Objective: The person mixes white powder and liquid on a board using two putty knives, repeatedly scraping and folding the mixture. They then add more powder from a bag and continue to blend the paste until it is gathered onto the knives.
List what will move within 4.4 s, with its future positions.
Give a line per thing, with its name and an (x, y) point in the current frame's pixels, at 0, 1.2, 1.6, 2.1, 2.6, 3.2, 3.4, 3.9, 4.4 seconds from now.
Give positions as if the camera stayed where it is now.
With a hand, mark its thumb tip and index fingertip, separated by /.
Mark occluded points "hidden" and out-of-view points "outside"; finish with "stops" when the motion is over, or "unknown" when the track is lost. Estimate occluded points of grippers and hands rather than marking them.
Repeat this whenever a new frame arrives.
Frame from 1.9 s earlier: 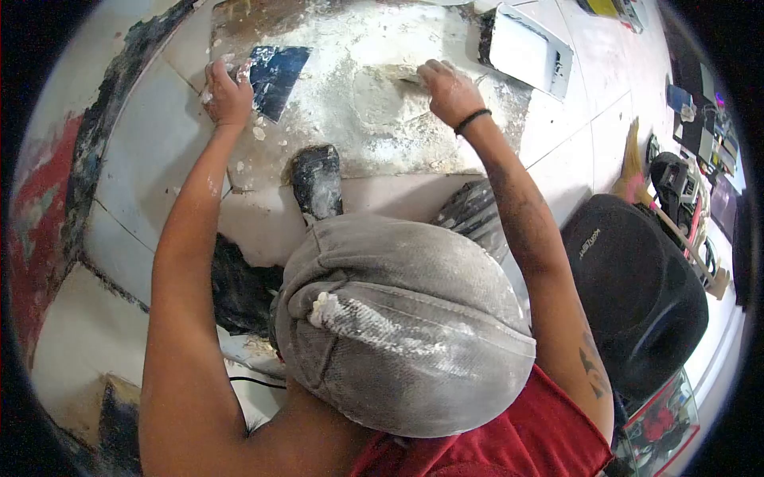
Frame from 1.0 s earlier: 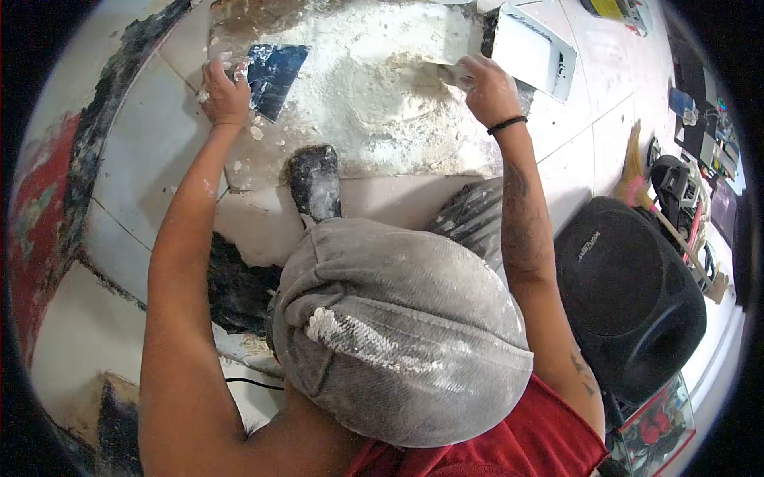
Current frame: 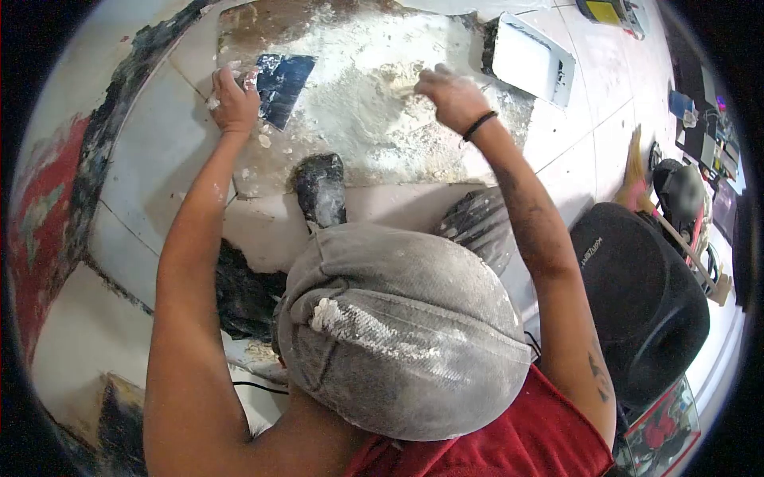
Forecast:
blue steel putty knife: (281, 86) (281, 87) (282, 83) (284, 89) (406, 91) (433, 79) (424, 103) (409, 112) (422, 71)
paste-covered dark putty knife: (412, 88) (415, 84) (444, 96) (463, 101) (452, 112) (492, 105) (488, 125) (479, 100) (460, 105)
left hand: (254, 72)/(229, 67) (256, 72)/(230, 67) (274, 92)/(239, 87) (269, 93)/(244, 91) (384, 113)/(380, 84) (410, 99)/(411, 91) (407, 123)/(419, 111) (372, 132)/(378, 126) (392, 78)/(398, 75)
right hand: (437, 94)/(420, 92) (447, 85)/(438, 83) (457, 102)/(454, 93) (466, 95)/(474, 86) (468, 86)/(476, 103) (506, 116)/(515, 95) (492, 134)/(487, 120) (493, 113)/(490, 109) (489, 121)/(488, 122)

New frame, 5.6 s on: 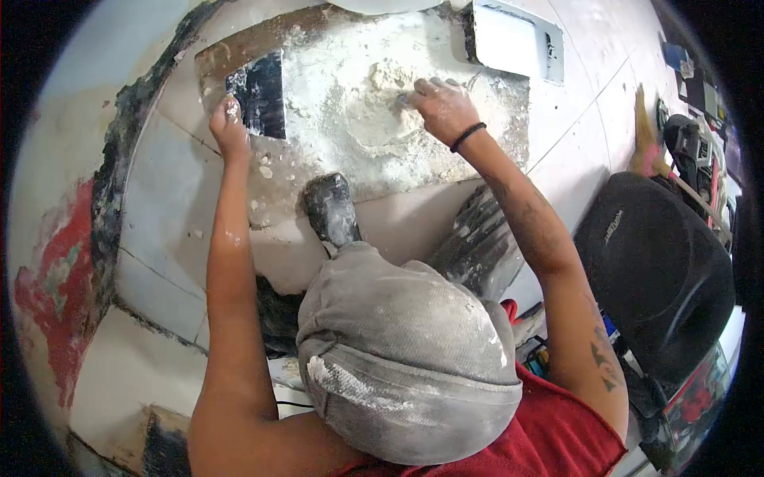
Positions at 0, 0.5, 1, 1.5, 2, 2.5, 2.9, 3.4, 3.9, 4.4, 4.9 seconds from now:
paste-covered dark putty knife: (407, 100) (403, 101) (404, 96) (457, 133) (438, 116) (422, 108) (422, 92) (406, 102) (386, 89) (397, 99) (412, 106)
right hand: (423, 102)/(411, 99) (424, 100)/(413, 98) (424, 94)/(415, 92) (482, 145)/(476, 137) (459, 112)/(446, 105) (448, 108)/(436, 101) (446, 90)/(432, 87) (433, 104)/(422, 103) (412, 91)/(396, 87) (422, 91)/(408, 89) (445, 101)/(441, 97)

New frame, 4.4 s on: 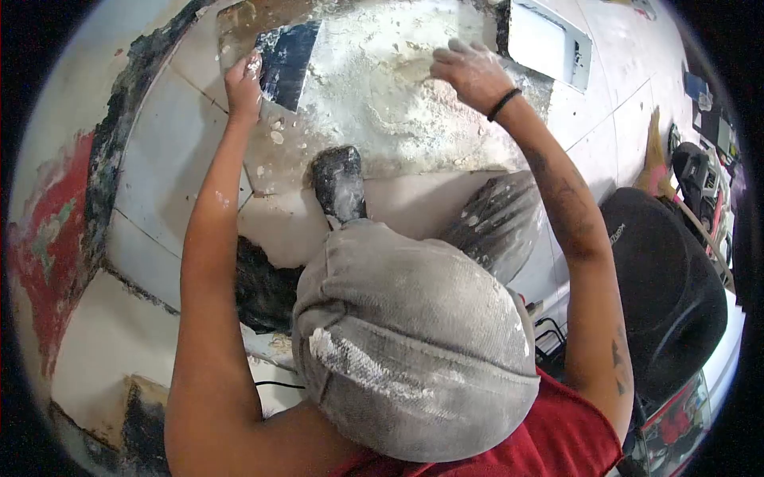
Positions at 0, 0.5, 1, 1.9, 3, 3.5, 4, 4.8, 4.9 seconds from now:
paste-covered dark putty knife: (425, 79) (442, 86) (461, 100) (437, 78) (416, 77) (407, 55) (414, 72) (419, 59) (403, 46)
right hand: (451, 75)/(437, 71) (476, 87)/(473, 83) (483, 107)/(469, 104) (462, 80)/(445, 75) (435, 75)/(423, 75) (435, 58)/(419, 57) (439, 72)/(424, 72) (444, 52)/(429, 52) (429, 42)/(414, 42)

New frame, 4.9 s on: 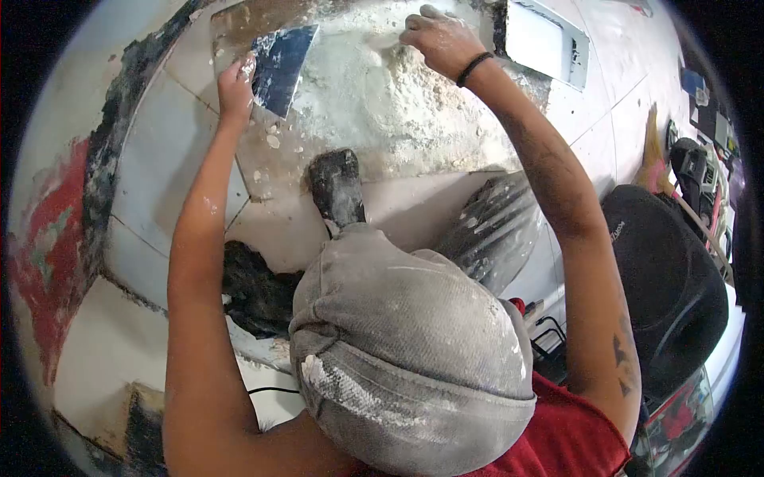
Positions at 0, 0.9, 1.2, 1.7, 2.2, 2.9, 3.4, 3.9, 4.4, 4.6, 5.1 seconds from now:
blue steel putty knife: (281, 68) (280, 70) (279, 68) (278, 68) (279, 66) (280, 68) (280, 67) (281, 66) (292, 65) (330, 80) (463, 83)
paste-covered dark putty knife: (399, 47) (433, 75) (432, 80) (427, 69) (428, 70) (421, 78) (405, 64) (414, 62) (428, 64) (444, 74) (482, 88)
left hand: (251, 55)/(258, 59) (252, 57)/(257, 60) (249, 58)/(253, 60) (250, 58)/(257, 59) (253, 61)/(258, 59) (250, 58)/(257, 57) (252, 58)/(259, 62) (252, 55)/(259, 64) (270, 63)/(274, 63) (316, 89)/(313, 78) (457, 96)/(443, 95)
right hand: (425, 42)/(411, 43) (463, 82)/(447, 70) (460, 87)/(453, 80) (451, 68)/(440, 60) (453, 76)/(443, 72) (445, 78)/(430, 74) (437, 71)/(422, 67) (439, 59)/(430, 58) (452, 62)/(453, 63) (470, 73)/(469, 72) (489, 67)/(499, 84)

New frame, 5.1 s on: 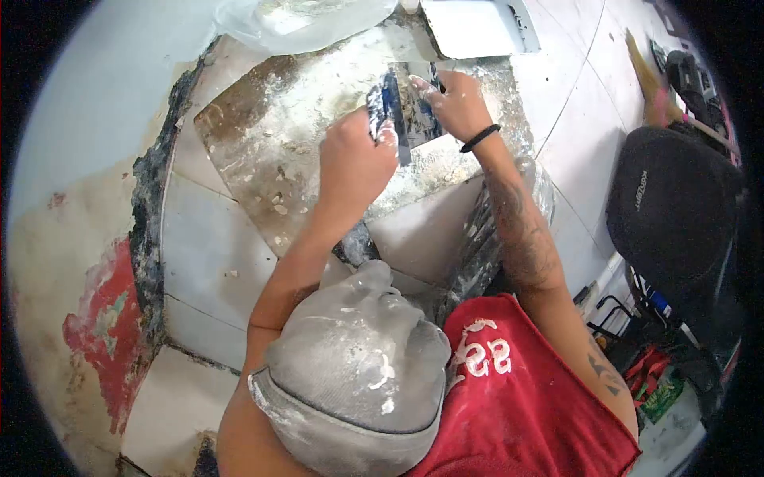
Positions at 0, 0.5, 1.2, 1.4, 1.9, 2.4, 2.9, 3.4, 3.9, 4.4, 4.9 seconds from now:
blue steel putty knife: (386, 113) (360, 98) (350, 112) (343, 110) (343, 110) (335, 117) (338, 131) (358, 104) (331, 110) (293, 95) (291, 94)
paste-covered dark putty knife: (418, 105) (462, 91) (440, 105) (437, 104) (421, 93) (373, 83) (397, 95) (375, 106) (396, 129) (381, 112) (380, 120)
left hand: (384, 128)/(375, 132) (350, 104)/(344, 105) (339, 109)/(330, 104) (331, 111)/(323, 106) (332, 108)/(321, 104) (326, 116)/(312, 115) (332, 132)/(320, 130) (365, 116)/(351, 107) (313, 103)/(303, 100) (264, 93)/(267, 94) (262, 89)/(262, 86)
right hand: (412, 83)/(434, 92) (480, 81)/(489, 70) (443, 95)/(456, 87) (437, 92)/(449, 85) (418, 82)/(430, 69) (383, 92)/(380, 81) (407, 88)/(408, 62) (379, 106)/(379, 95) (427, 133)/(407, 128) (408, 112)/(395, 111) (405, 115)/(391, 116)

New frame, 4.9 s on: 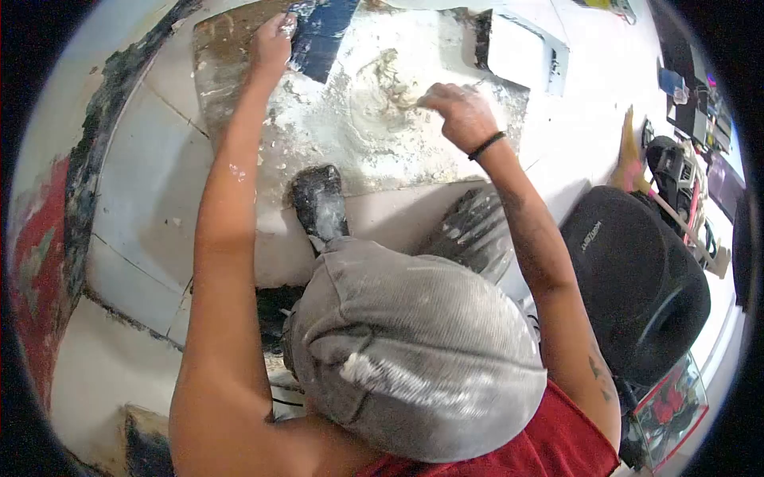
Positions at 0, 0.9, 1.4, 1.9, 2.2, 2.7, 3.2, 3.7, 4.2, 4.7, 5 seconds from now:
blue steel putty knife: (320, 36) (309, 41) (312, 39) (317, 37) (317, 37) (315, 39) (370, 93) (414, 68) (261, 49) (242, 66) (241, 68)
paste-covered dark putty knife: (412, 101) (402, 81) (401, 81) (399, 82) (402, 73) (394, 66) (457, 106) (456, 108) (423, 142) (415, 98) (418, 89)
left hand: (294, 17)/(291, 15) (291, 22)/(299, 20) (293, 20)/(297, 23) (290, 21)/(297, 22) (297, 18)/(304, 22) (296, 22)/(303, 24) (362, 93)/(361, 79) (411, 86)/(401, 76) (241, 34)/(234, 28) (221, 61)/(219, 52) (221, 62)/(218, 51)
right hand: (440, 107)/(424, 102) (439, 92)/(417, 83) (439, 82)/(414, 76) (435, 82)/(411, 76) (441, 73)/(418, 69) (431, 68)/(408, 60) (467, 86)/(472, 77) (475, 100)/(477, 80) (448, 155)/(441, 146) (448, 101)/(435, 93) (450, 88)/(435, 79)

